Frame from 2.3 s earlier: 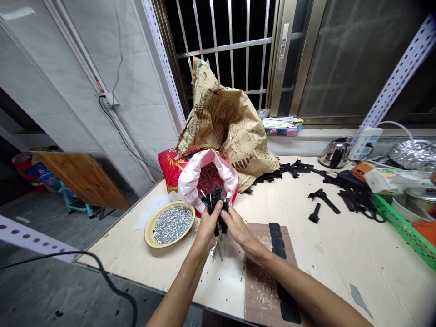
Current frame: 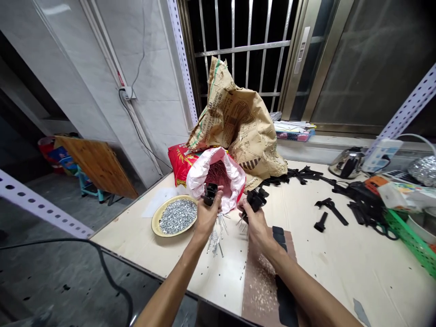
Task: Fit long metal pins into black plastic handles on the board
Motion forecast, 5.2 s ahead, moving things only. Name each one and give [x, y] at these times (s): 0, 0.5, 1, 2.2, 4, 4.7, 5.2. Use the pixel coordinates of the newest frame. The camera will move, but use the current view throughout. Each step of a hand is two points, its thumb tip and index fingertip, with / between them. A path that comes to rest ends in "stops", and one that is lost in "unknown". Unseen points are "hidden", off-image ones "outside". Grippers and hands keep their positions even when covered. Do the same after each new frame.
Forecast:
bunch of black handles with metal pins: [253, 202] [259, 206] [256, 206] [264, 198] [270, 205] stops
black plastic handle with metal pin: [210, 195] [190, 196] [181, 198] [255, 197] [223, 234] [212, 250] [186, 246]
left hand: [224, 192]/[222, 188] [207, 189]/[209, 191] [200, 192]/[202, 193] [268, 195]/[262, 198] [235, 217]/[228, 237] [224, 241]/[216, 261] [197, 230]/[201, 242]
right hand: [244, 198]/[241, 198] [249, 206]/[243, 211] [244, 208]/[240, 210] [256, 193]/[253, 195] [305, 243]/[296, 237] [268, 242]/[260, 235] [218, 217]/[216, 217]

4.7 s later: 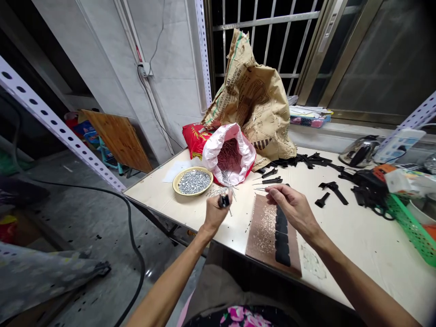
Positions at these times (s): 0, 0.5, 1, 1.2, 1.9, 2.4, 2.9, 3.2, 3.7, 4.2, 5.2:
black plastic handle with metal pin: [223, 201] [203, 194] [250, 226] [272, 208] [268, 210] [265, 212] [272, 216] [275, 215] [276, 217] [294, 216] [310, 227]
left hand: [234, 195]/[226, 209] [213, 183]/[215, 194] [253, 235]/[261, 227] [218, 210]/[222, 205] [230, 203]/[229, 206] [242, 202]/[240, 203] [246, 202]/[244, 203] [249, 202]/[246, 203] [253, 202]/[251, 203] [262, 206]/[258, 200] [270, 231]/[276, 220]
right hand: [272, 191]/[265, 190] [232, 170]/[230, 174] [244, 198]/[244, 202] [268, 190]/[266, 191] [259, 208]/[254, 205] [254, 207]/[250, 206] [255, 208]/[253, 208] [257, 209]/[254, 209] [258, 208]/[257, 209] [278, 208]/[274, 206] [295, 220]/[291, 225]

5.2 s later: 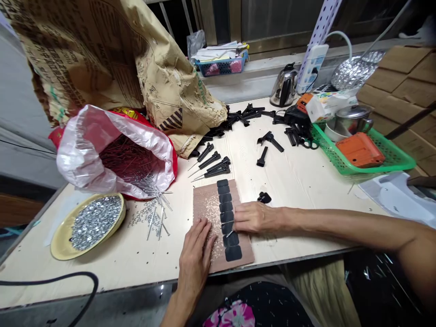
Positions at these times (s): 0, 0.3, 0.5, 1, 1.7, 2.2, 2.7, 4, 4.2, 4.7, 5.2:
black plastic handle with metal pin: [251, 209] [253, 211] [252, 197] [258, 201] [266, 205] [267, 205] [270, 202] hidden hidden [313, 200] [313, 200]
black plastic handle with metal pin: hidden hidden hidden hidden hidden hidden hidden [215, 171] [213, 178] [218, 204] [201, 230]
left hand: [213, 239]/[215, 223] [212, 238]/[215, 223] [212, 238]/[214, 224] [213, 238]/[215, 224] [219, 217]/[197, 201] [222, 203]/[198, 185] [218, 211]/[198, 189] [147, 247]/[154, 242] [149, 252]/[156, 244] [137, 240]/[144, 235] [142, 234]/[147, 234]
right hand: [234, 212]/[234, 217] [234, 214]/[236, 219] [232, 205]/[235, 209] [237, 212]/[238, 215] [246, 210]/[243, 212] [248, 209]/[245, 209] [253, 206]/[249, 206] [204, 176]/[203, 177] [208, 180]/[205, 180] [212, 206]/[205, 204] [190, 232]/[184, 231]

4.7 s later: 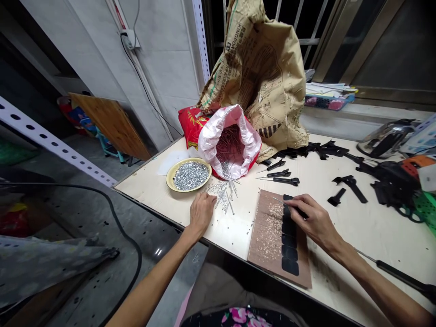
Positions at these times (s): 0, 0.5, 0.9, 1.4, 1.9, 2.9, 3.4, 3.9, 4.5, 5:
black plastic handle with metal pin: [300, 209] [292, 222] [291, 223] [297, 225] [301, 228] [327, 241] [338, 213] [349, 226] [354, 228] [356, 230]
left hand: [215, 200]/[217, 200] [225, 198]/[225, 200] [250, 207]/[249, 207] [255, 209]/[253, 207] [259, 211]/[260, 211] [281, 218]/[279, 222] [271, 224]/[267, 204] [273, 225]/[267, 201] [275, 226]/[270, 202] [275, 227]/[271, 203]
right hand: [293, 209]/[285, 203] [278, 217]/[271, 213] [267, 215]/[260, 211] [272, 217]/[265, 217] [270, 219]/[265, 217] [292, 228]/[284, 224] [303, 209]/[301, 210] [310, 222]/[306, 226] [311, 226]/[308, 231] [309, 222]/[308, 227]

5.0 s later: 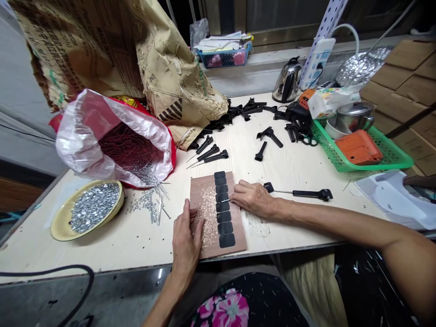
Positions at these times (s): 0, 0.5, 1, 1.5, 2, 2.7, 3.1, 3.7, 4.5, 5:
black plastic handle with metal pin: [254, 193] [263, 213] hidden hidden hidden [301, 204] stops
black plastic handle with metal pin: [215, 157] [215, 157] [217, 159] [213, 156] [222, 173] [201, 211] [197, 214] [197, 213] [211, 206] [213, 205]
left hand: [203, 220]/[188, 200] [200, 222]/[185, 203] [188, 229]/[183, 211] [127, 230]/[133, 223] [132, 218]/[140, 216] [137, 221]/[139, 221] [134, 224]/[134, 225] [133, 233]/[132, 222] [150, 230]/[157, 220] [157, 226]/[162, 218]
right hand: [233, 197]/[237, 200] [239, 219]/[241, 221] [215, 169]/[215, 168] [207, 166]/[206, 167] [201, 181]/[197, 180] [171, 231]/[169, 233] [164, 236]/[161, 236] [158, 234]/[146, 230] [171, 226]/[170, 222] [174, 224]/[176, 220]

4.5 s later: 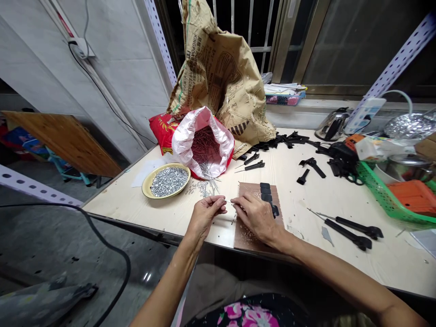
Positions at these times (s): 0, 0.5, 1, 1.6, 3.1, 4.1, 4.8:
black plastic handle with metal pin: [256, 206] [258, 206] [258, 210] [293, 185] [299, 211] [332, 221] [333, 230]
left hand: [226, 201]/[225, 199] [230, 200]/[228, 198] [231, 201]/[229, 199] [257, 214]/[254, 197] [257, 215]/[256, 198] [252, 219]/[252, 199] [196, 199]/[199, 197]
right hand: [237, 205]/[234, 203] [239, 204]/[237, 203] [240, 205]/[236, 205] [277, 184]/[275, 186] [282, 213]/[283, 217] [304, 216]/[303, 219] [244, 170]/[244, 171]

